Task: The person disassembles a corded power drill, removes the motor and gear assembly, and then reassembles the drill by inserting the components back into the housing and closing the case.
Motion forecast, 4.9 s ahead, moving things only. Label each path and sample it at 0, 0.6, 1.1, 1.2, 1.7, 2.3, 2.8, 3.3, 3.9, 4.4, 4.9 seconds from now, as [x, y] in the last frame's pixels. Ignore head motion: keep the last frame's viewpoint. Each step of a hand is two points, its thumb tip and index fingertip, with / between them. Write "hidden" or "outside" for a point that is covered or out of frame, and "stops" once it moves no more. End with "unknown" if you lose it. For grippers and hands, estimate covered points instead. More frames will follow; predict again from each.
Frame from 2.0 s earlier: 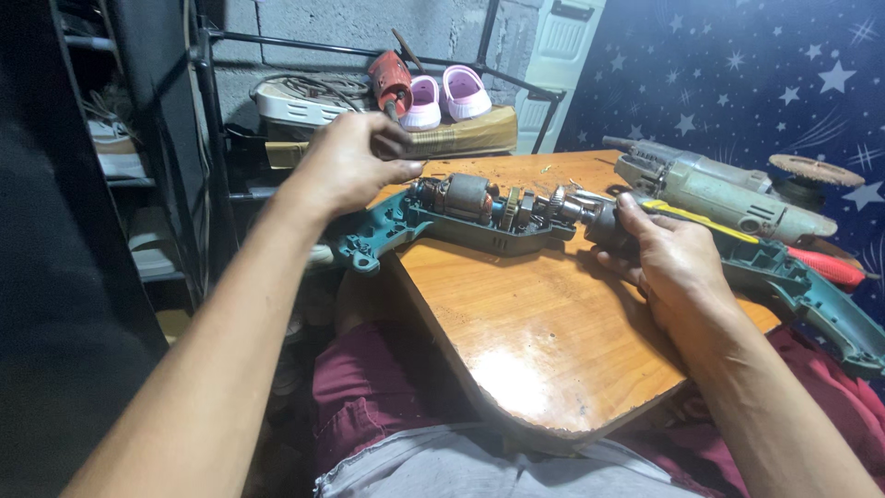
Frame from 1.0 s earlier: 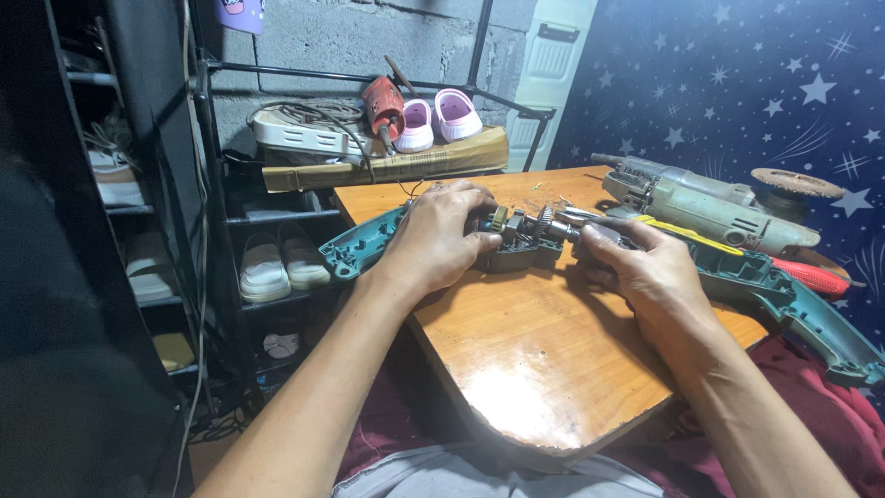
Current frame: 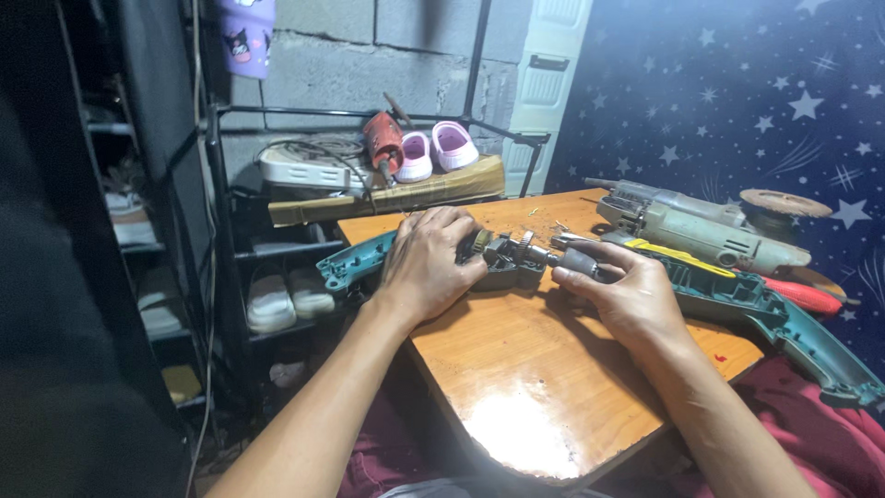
teal drill housing half with motor cradle: [495, 278] [491, 283] [486, 283] [485, 285] [479, 287] [477, 284] [469, 287] [467, 289] [473, 297] [473, 298] [465, 293]
drill motor and gear assembly: [476, 242] [475, 245] [488, 246] [487, 248] [488, 249] [494, 249] [492, 255] [491, 256] [496, 261] [495, 259] [475, 261]
left hand: [484, 263]/[476, 235] [495, 268]/[483, 233] [503, 271]/[493, 240] [505, 267]/[497, 237] [501, 272]/[500, 237] [504, 272]/[498, 236] [496, 280]/[502, 238] [492, 281]/[504, 241] [497, 289]/[498, 246] [503, 285]/[504, 238] [447, 270]/[478, 245]
right hand: [560, 274]/[564, 245] [564, 269]/[565, 248] [563, 269]/[561, 255] [562, 268]/[561, 255] [562, 270]/[560, 256] [566, 265]/[562, 260] [578, 264]/[590, 257] [568, 282]/[587, 272] [516, 304]/[537, 274] stops

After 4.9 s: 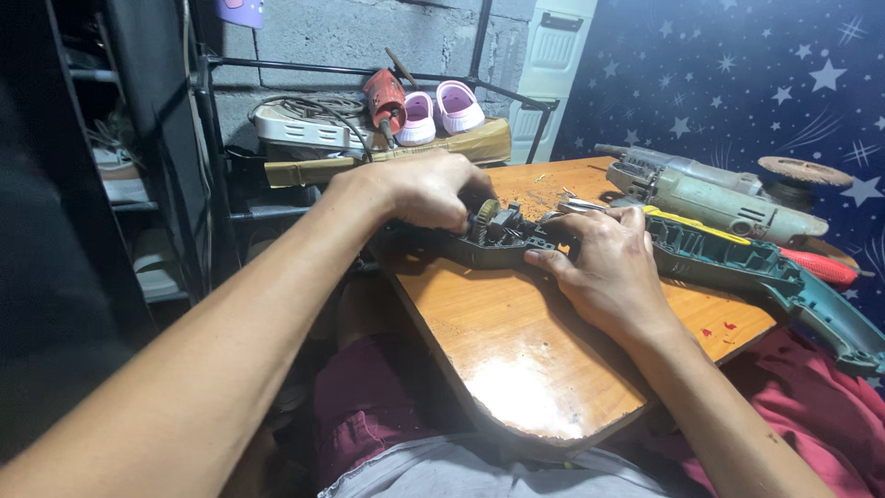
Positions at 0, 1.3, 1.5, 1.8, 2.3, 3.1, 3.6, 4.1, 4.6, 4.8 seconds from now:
teal drill housing half with motor cradle: [470, 253] [499, 259] [494, 259] stops
metal drill chuck with spindle: hidden hidden hidden hidden hidden [618, 222] [600, 225] stops
drill motor and gear assembly: [481, 220] [493, 216] hidden hidden hidden hidden hidden [502, 223] stops
left hand: [452, 228]/[485, 204] [509, 203]/[493, 211] [509, 199]/[490, 204] [508, 201]/[488, 205] [502, 188]/[488, 203] [505, 190]/[489, 198] [503, 188]/[488, 198] stops
right hand: [526, 260]/[547, 230] [533, 260]/[550, 233] [530, 259]/[550, 229] [533, 262]/[551, 229] [530, 260]/[549, 227] [593, 230]/[609, 228] [588, 226]/[590, 216] [584, 235]/[590, 214] [586, 237]/[591, 203] [584, 234]/[588, 204]

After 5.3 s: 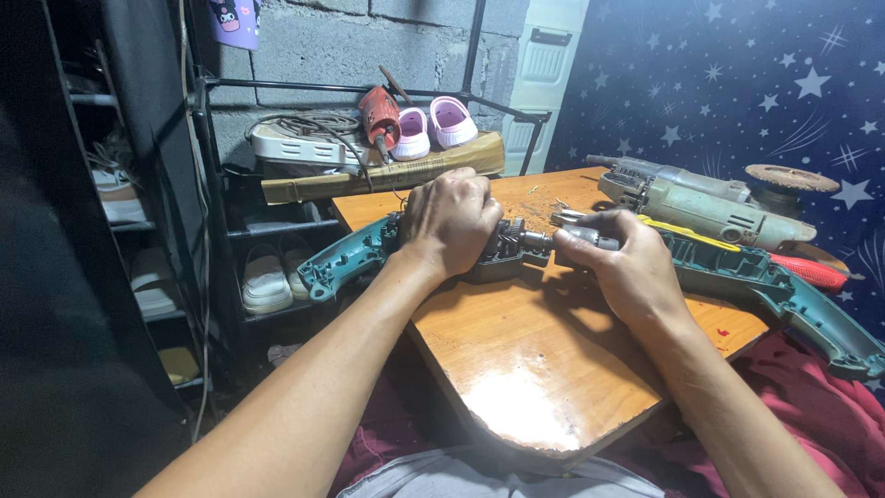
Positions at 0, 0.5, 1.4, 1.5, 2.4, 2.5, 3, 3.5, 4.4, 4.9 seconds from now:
teal drill housing half with motor cradle: [484, 271] [487, 270] [474, 266] [467, 266] [458, 268] stops
drill motor and gear assembly: hidden hidden hidden [484, 241] [453, 245] [453, 244] [449, 236] [453, 242] [462, 250] [471, 240]
left hand: [495, 200]/[481, 211] [498, 201]/[486, 206] [514, 197]/[480, 218] [524, 191]/[495, 219] [493, 257]/[492, 199] [493, 258]/[494, 207] [492, 249]/[496, 221] [490, 250]/[496, 209] [499, 258]/[492, 211] [501, 254]/[490, 208]
right hand: [563, 237]/[570, 228] [566, 228]/[573, 239] [563, 234]/[572, 231] [563, 233]/[571, 230] [561, 225]/[568, 224] [561, 226]/[566, 227] [560, 223]/[570, 221] [563, 229]/[571, 227] [560, 232]/[563, 230] [543, 244]/[560, 231]

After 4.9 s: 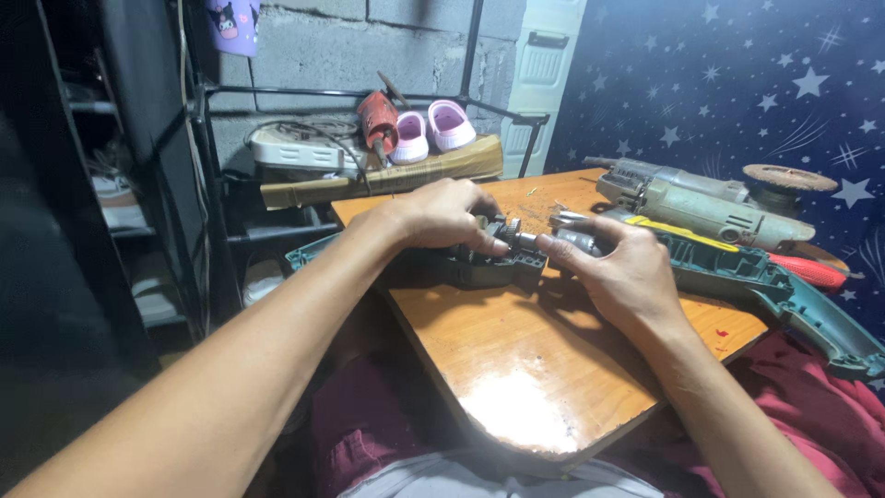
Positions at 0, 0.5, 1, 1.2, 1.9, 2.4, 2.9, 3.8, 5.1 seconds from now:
teal drill housing half with motor cradle: [459, 271] [451, 272] [432, 278] [431, 278] [429, 276] [429, 276] [439, 267] [441, 274] [431, 268]
metal drill chuck with spindle: [571, 248] [565, 244] [536, 235] [533, 232] hidden hidden [567, 240] [567, 244] [571, 237]
drill motor and gear assembly: [473, 239] [472, 235] [473, 231] [470, 231] [470, 230] [471, 232] [466, 244] [475, 229] [445, 233]
left hand: [503, 254]/[492, 208] [478, 278]/[480, 218] [490, 284]/[467, 230] [488, 284]/[475, 224] [488, 283]/[466, 237] [491, 282]/[476, 231] [502, 225]/[492, 217] [499, 255]/[487, 215] [358, 251]/[380, 261]
right hand: [545, 243]/[563, 230] [539, 240]/[565, 219] [494, 252]/[510, 215] [495, 248]/[508, 213] [497, 244]/[508, 220] [494, 249]/[509, 222] [585, 199]/[593, 217] [584, 211]/[592, 251] [580, 223]/[571, 240]

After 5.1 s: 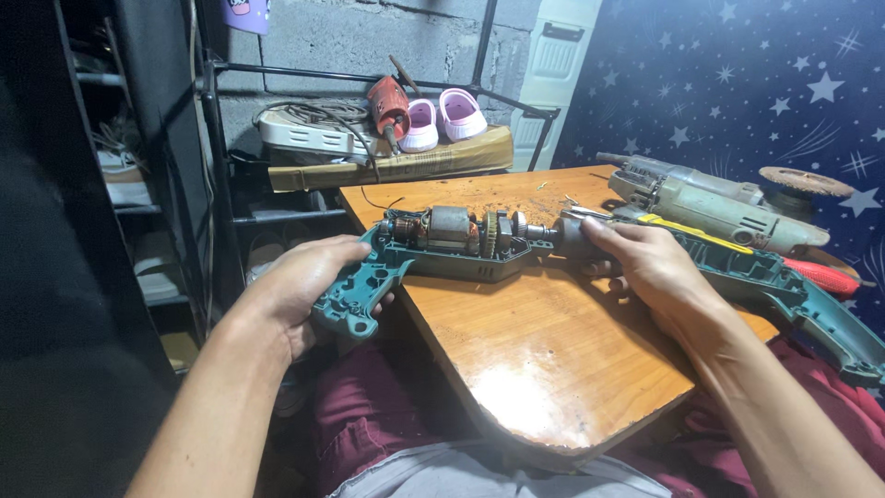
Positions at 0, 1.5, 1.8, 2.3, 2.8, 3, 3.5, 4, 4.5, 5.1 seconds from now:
teal drill housing half with motor cradle: [436, 264] [450, 272] [456, 270] [455, 268] [453, 272] [452, 271] [461, 270] [455, 272] [445, 274] [448, 270]
metal drill chuck with spindle: [577, 237] [575, 244] [577, 241] [576, 243] [571, 245] [575, 248] [578, 244] [576, 247] [576, 249] [553, 246]
drill motor and gear assembly: [451, 230] [488, 226] [489, 224] [488, 224] [482, 229] [480, 247] [486, 230] [483, 241] [473, 254] [495, 232]
left hand: [364, 245]/[386, 256] [505, 254]/[492, 213] [506, 254]/[495, 209] [511, 249]/[488, 203] [499, 257]/[493, 213] [498, 229]/[486, 216] [490, 254]/[482, 219] [489, 205]/[480, 220] [500, 246]/[474, 234] [493, 289]/[487, 220]
right hand: [586, 223]/[576, 240] [578, 249]/[581, 228] [569, 263]/[579, 228] [590, 226]/[586, 235] [583, 240]/[578, 230] [598, 222]/[597, 218] [622, 229]/[619, 234] [611, 232]/[616, 234] [604, 235]/[611, 235] [514, 276]/[529, 215]

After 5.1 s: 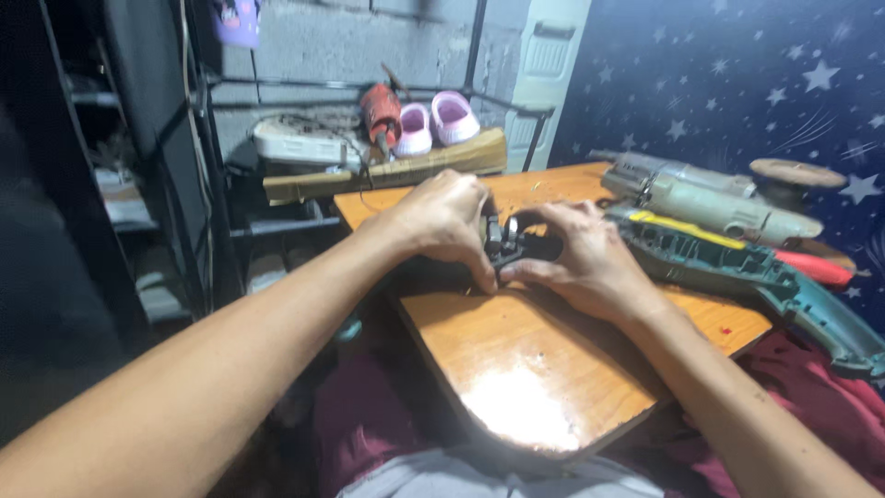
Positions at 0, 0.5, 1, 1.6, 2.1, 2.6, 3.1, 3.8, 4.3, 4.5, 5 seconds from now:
metal drill chuck with spindle: [546, 246] [540, 251] [546, 252] [553, 253] [560, 246] [567, 239] stops
drill motor and gear assembly: [488, 235] [486, 236] [485, 232] [471, 247] [451, 247] [473, 243] [472, 246] [453, 248] stops
left hand: [487, 292]/[480, 223] [489, 294]/[474, 235] [487, 288]/[484, 215] [492, 235]/[490, 221] [506, 241]/[492, 225] [485, 206]/[484, 211] [492, 201]/[481, 210] [498, 210]/[486, 212] [497, 230]/[484, 221] [495, 214]/[483, 216] [504, 241]/[486, 218]
right hand: [508, 278]/[521, 217] [502, 286]/[504, 212] [505, 280]/[504, 216] [505, 283]/[506, 241] [508, 277]/[509, 235] [505, 277]/[503, 227] [501, 283]/[498, 233] [502, 286]/[499, 231] [502, 287]/[501, 239] [503, 287]/[500, 232] [508, 280]/[505, 230]

